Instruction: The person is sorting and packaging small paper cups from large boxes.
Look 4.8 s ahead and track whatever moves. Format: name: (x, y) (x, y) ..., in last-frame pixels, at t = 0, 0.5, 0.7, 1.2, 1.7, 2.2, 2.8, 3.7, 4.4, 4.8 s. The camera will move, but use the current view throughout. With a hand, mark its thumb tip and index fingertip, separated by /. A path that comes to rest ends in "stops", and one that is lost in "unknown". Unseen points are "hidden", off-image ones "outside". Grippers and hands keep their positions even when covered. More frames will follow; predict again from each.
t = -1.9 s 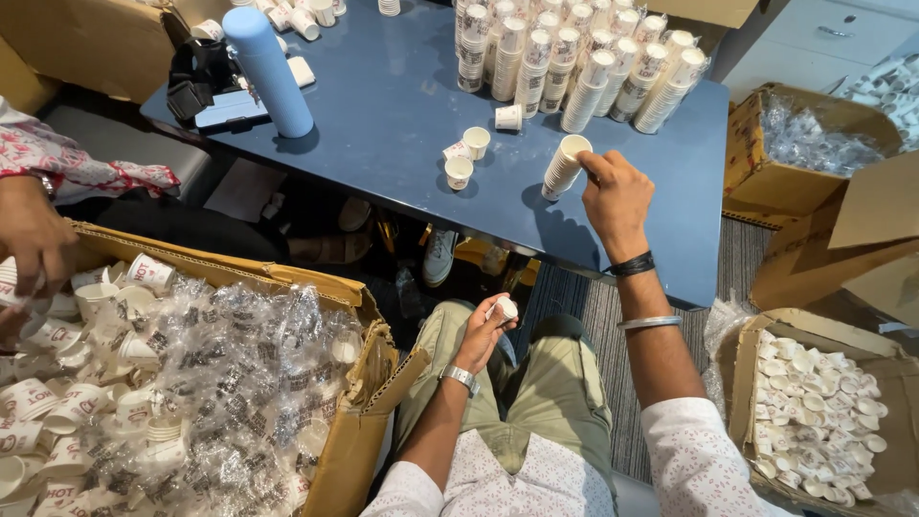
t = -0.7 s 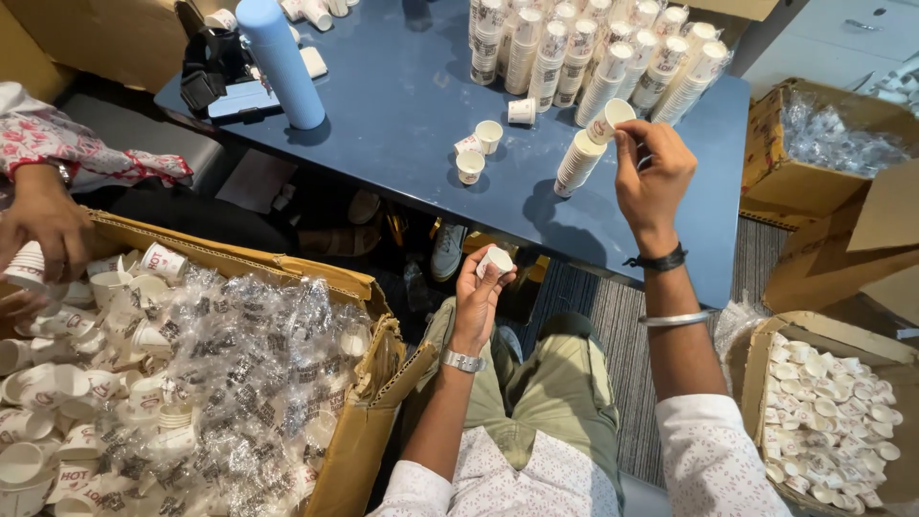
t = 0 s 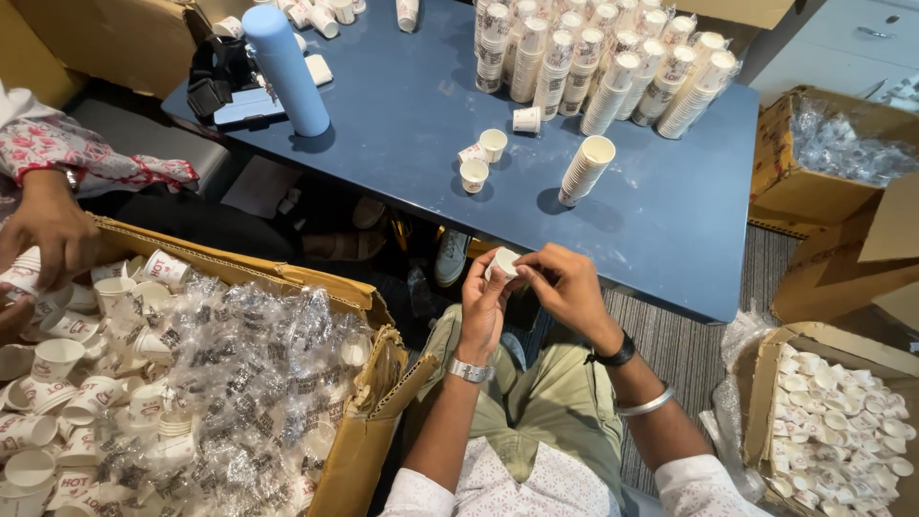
small white paper cup: (503, 266) (521, 243) (610, 144) hidden hidden hidden hidden hidden hidden hidden
small white paper cup: (526, 121) (526, 121) (526, 121) (526, 121) (526, 121) (523, 108) (505, 210) (528, 160) (559, 133) (607, 128)
left hand: (496, 269)/(502, 252) (489, 269)/(502, 251) (507, 299)/(517, 292) (535, 347)/(526, 343) (536, 345)/(527, 343) (541, 346)/(532, 344) (502, 252)/(480, 216) (507, 161)/(536, 166) (499, 161)/(531, 151) (500, 161)/(537, 160)
right hand: (523, 265)/(522, 255) (542, 255)/(540, 244) (612, 167)/(614, 161) (577, 166)/(605, 116) (520, 163)/(533, 143) (528, 107)/(538, 103) (524, 223)/(521, 210) (607, 153)/(604, 149) (575, 152)/(575, 142) (624, 144)/(618, 128)

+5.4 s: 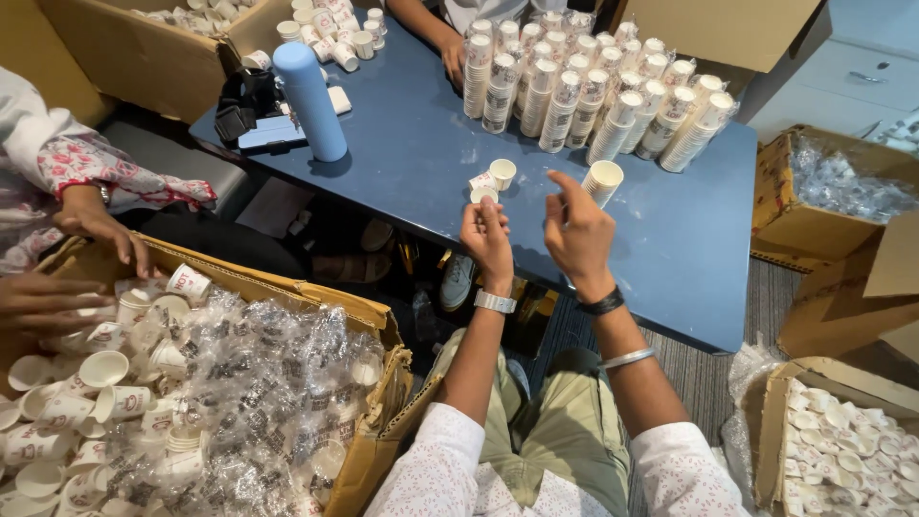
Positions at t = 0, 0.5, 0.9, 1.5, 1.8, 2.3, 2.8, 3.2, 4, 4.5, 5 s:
stack of nested paper cups: (597, 187) (597, 187) (597, 187) (597, 187) (597, 187) (597, 187) (597, 187) (597, 187) (588, 198) (560, 240) (505, 332)
small white paper cup: (501, 174) (509, 175) (607, 150) hidden hidden hidden hidden hidden hidden hidden hidden
small white paper cup: (481, 182) (485, 190) (494, 189) (510, 193) (521, 195) (606, 164) hidden hidden hidden hidden hidden
small white paper cup: (484, 198) (486, 202) (487, 205) (490, 209) (486, 216) (502, 219) (509, 221) (581, 168) hidden hidden hidden
left hand: (493, 201)/(501, 208) (500, 196)/(475, 175) (499, 202)/(481, 182) (515, 207)/(496, 189) (519, 219)/(486, 185) (522, 230)/(496, 180) (521, 232)/(508, 184) (528, 239)/(508, 188) (532, 243)/(516, 195) (523, 265)/(528, 224) (491, 347)/(450, 291)
right hand: (550, 196)/(557, 170) (508, 187)/(510, 181) (603, 165)/(605, 163) (558, 199)/(557, 189) (526, 206)/(526, 203) (615, 182)/(610, 173) (520, 235)/(519, 221) (591, 184)/(587, 174) (609, 164)/(598, 163) (598, 230)/(550, 221) (548, 317)/(494, 299)

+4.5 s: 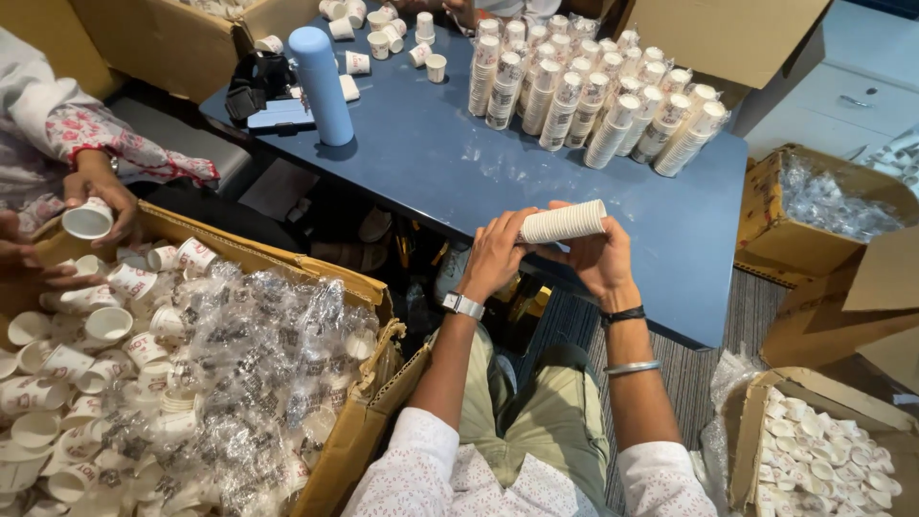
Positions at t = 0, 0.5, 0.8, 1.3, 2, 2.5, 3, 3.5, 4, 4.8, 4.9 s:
stack of nested paper cups: (563, 223) (501, 309) (481, 320) (498, 318) (658, 324) (653, 331) (622, 324) (612, 323) (611, 318) (604, 307) (608, 310)
clear plastic sleeve: hidden hidden hidden hidden (550, 225) (561, 231) (550, 224) (554, 235) (558, 233) (560, 230) (568, 229)
left hand: (526, 248)/(533, 208) (492, 318)/(456, 262) (440, 395)/(398, 333) (306, 380)/(297, 389) (518, 229)/(515, 235) (556, 285)/(559, 263) (557, 248)/(544, 255) (560, 248)/(551, 250) (560, 254)/(568, 238) (577, 284)/(594, 257) (583, 291)/(601, 264)
right hand: (600, 215)/(555, 206) (547, 294)/(496, 276) (526, 302)/(479, 292) (550, 314)/(504, 288) (695, 371)/(667, 309) (689, 373)/(657, 315) (659, 357)/(623, 306) (646, 352)/(611, 304) (647, 354)/(611, 300) (618, 329)/(597, 290) (617, 329)/(597, 291)

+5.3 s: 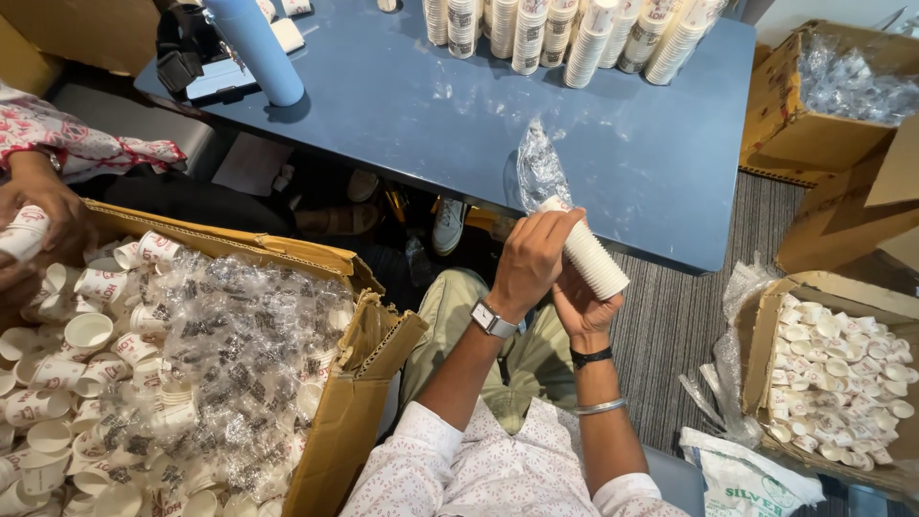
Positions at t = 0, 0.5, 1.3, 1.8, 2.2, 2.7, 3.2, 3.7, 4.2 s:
stack of nested paper cups: (584, 250) (574, 244) (558, 227) (558, 236) (561, 250) (559, 258) (555, 268) (542, 254) (512, 229)
clear plastic sleeve: (543, 172) (553, 185) (555, 223) (561, 240) (564, 254) (562, 261) (557, 269) (545, 256) (519, 231)
left hand: (563, 233)/(578, 207) (575, 260)/(593, 228) (595, 286)/(614, 257) (577, 261)/(574, 244) (516, 214)/(510, 209) (525, 229)/(524, 216) (480, 198)/(481, 200) (505, 224)/(500, 209) (489, 220)/(495, 215)
right hand: (607, 274)/(587, 243) (585, 270)/(573, 244) (559, 272)/(567, 254) (591, 257)/(587, 242) (587, 263)/(589, 250) (589, 262)/(588, 254) (579, 265)/(581, 260) (571, 271)/(571, 252) (589, 256)/(602, 246)

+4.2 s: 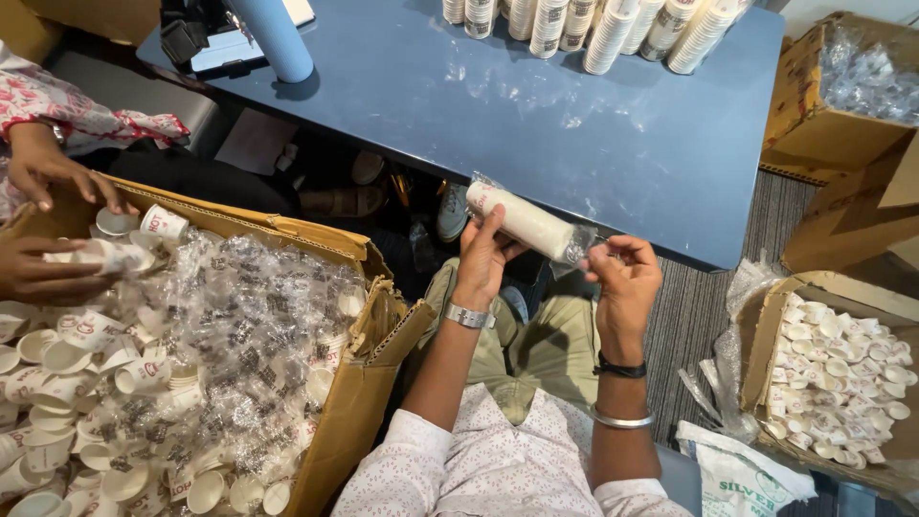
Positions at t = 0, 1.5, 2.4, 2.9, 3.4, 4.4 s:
stack of nested paper cups: (521, 221) (558, 238) (574, 179) (606, 104) (645, 35) hidden
clear plastic sleeve: (528, 224) (560, 238) (576, 177) (607, 103) (645, 35) hidden
left hand: (498, 212)/(504, 206) (568, 251)/(557, 237) (527, 192)/(554, 217) (509, 282)/(516, 287) (523, 293)/(521, 301) (536, 307)/(529, 309)
right hand: (600, 252)/(613, 241) (555, 256)/(578, 230) (547, 209)/(581, 183) (574, 143)/(614, 120) (614, 77)/(650, 49) (609, 135)/(634, 110)

